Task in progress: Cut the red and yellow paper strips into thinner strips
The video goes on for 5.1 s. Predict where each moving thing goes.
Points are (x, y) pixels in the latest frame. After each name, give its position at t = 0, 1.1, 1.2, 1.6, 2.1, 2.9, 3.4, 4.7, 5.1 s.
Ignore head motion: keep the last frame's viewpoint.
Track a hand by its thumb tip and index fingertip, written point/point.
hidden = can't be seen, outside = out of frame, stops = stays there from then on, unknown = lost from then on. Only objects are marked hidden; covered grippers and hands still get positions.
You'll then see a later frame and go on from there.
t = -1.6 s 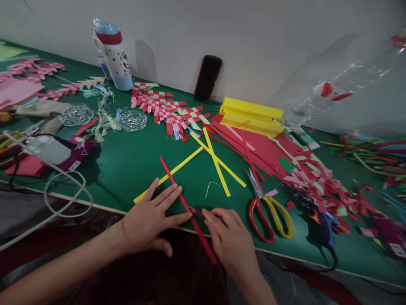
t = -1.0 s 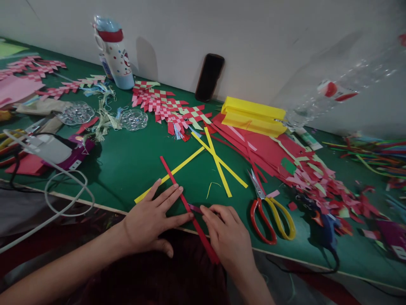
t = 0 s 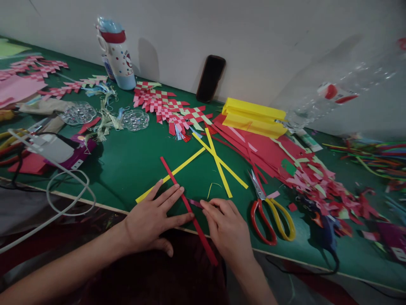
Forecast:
red paper strip: (189, 210) (189, 214) (189, 214) (189, 214) (189, 214) (192, 219) (192, 221) (193, 221) (194, 229)
small purple craft knife: (197, 204) (195, 210) (195, 210) (194, 207) (194, 204) (198, 214) (198, 211) (196, 206) (197, 212)
right hand: (208, 209)/(200, 202) (207, 216)/(199, 207) (208, 216)/(199, 206) (206, 213)/(198, 204) (204, 208)/(197, 201) (208, 219)/(201, 210) (210, 218)/(202, 209) (208, 211)/(200, 204) (209, 217)/(200, 209)

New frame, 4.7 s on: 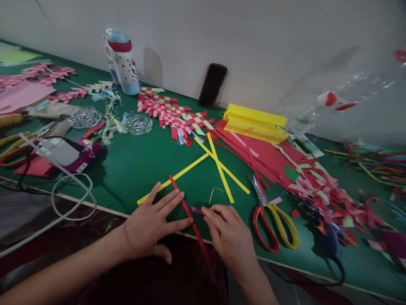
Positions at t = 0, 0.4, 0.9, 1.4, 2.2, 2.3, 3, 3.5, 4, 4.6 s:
red paper strip: (194, 226) (195, 235) stops
right hand: (210, 217)/(202, 209) (211, 222)/(202, 215) (210, 220)/(202, 213) (207, 218)/(199, 211) (206, 216)/(199, 208) (206, 217)/(199, 209) (208, 219)/(201, 209) (206, 214)/(199, 206) (205, 213)/(197, 204) (205, 210)/(198, 202)

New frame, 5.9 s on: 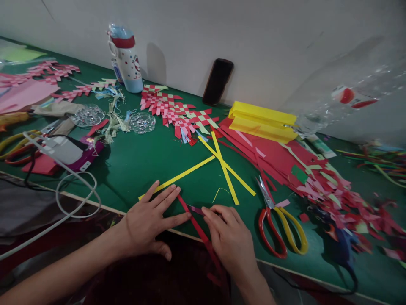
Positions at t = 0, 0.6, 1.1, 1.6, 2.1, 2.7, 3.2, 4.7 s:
red paper strip: (204, 238) (204, 238) (203, 238) (203, 238) (203, 237) (202, 235) (200, 232) (191, 235)
small purple craft knife: (198, 211) (194, 208) (193, 205) (195, 202) (192, 201) (191, 198) stops
right hand: (208, 216)/(201, 208) (205, 213)/(197, 205) (204, 211)/(196, 203) (204, 207)/(197, 200) (202, 205)/(195, 198) (199, 202)/(192, 195) stops

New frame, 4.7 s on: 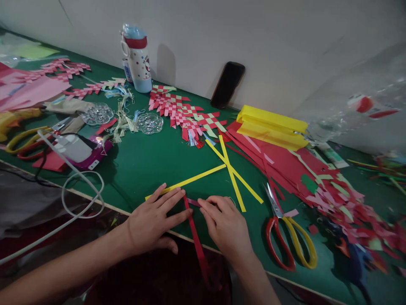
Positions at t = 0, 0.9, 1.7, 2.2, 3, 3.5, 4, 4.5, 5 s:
red paper strip: (197, 241) (195, 238) (196, 237) (199, 248) hidden (296, 273) (286, 206) (308, 187) (308, 187)
small purple craft knife: (195, 203) (198, 198) (195, 197) (223, 184) hidden hidden hidden hidden hidden
yellow paper strip: (185, 182) (185, 182) (185, 182) (185, 182) (185, 182) (185, 182) (182, 181) (179, 179) (195, 148)
yellow paper strip: (234, 171) (234, 171) (234, 171) (234, 171) (234, 171) (234, 171) (234, 171) (217, 158) (283, 156)
left hand: (179, 252)/(192, 211) (178, 253)/(192, 211) (177, 256)/(193, 212) (185, 240)/(193, 213) (192, 207)/(187, 206) (192, 178)/(190, 166) unknown
right hand: (204, 208)/(198, 199) (208, 203)/(201, 195) (204, 201)/(198, 194) (234, 195)/(228, 183) (204, 228)/(205, 206) (249, 168)/(252, 160) (239, 171)/(243, 163) (232, 168)/(231, 166) (277, 157)/(270, 158)

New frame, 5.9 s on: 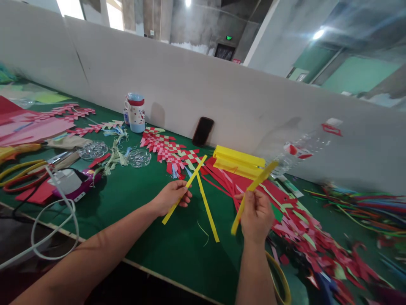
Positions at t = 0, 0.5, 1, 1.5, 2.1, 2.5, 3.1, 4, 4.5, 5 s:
yellow paper strip: (248, 193) (198, 206) (174, 193) (179, 193) (199, 211) (201, 207) (205, 194) (214, 197) (212, 197) (209, 201)
left hand: (190, 186)/(191, 186) (200, 195)/(200, 201) (180, 177)/(179, 180) (187, 186)/(189, 184) (202, 197)/(206, 211) (203, 209)/(205, 210) (204, 203)/(199, 210) (204, 206)/(205, 204) (201, 203)/(201, 204) (201, 205)/(196, 209)
right hand: (248, 192)/(245, 193) (197, 200)/(195, 199) (235, 198)/(237, 193) (223, 196)/(223, 194) (214, 195)/(205, 188) (216, 196)/(207, 187) (200, 197)/(197, 193) (210, 195)/(210, 196) (212, 194)/(211, 196) (222, 192)/(223, 198)

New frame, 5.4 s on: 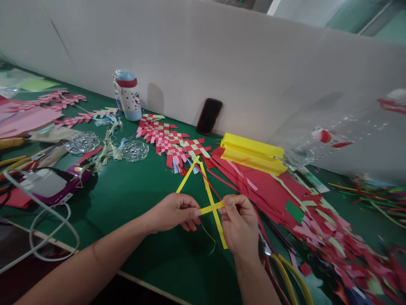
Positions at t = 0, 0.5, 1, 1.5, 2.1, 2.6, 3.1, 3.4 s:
red paper strip: hidden hidden hidden (234, 220) (230, 219) (209, 233) (200, 229) (199, 221)
yellow paper strip: (212, 208) (211, 203) (210, 205) (196, 188) (178, 177) stops
left hand: (203, 213)/(198, 217) (199, 209)/(197, 216) (197, 209)/(194, 217) (184, 195)/(184, 201) (177, 183)/(178, 169) (201, 206)/(210, 207) (215, 219)/(211, 225) (211, 213)/(207, 222)
right hand: (227, 197)/(229, 204) (210, 199)/(212, 204) (226, 195)/(225, 203) (224, 195)/(222, 190) (227, 194)/(226, 198) (206, 213)/(205, 214) (212, 202)/(213, 203) (211, 200)/(211, 192)

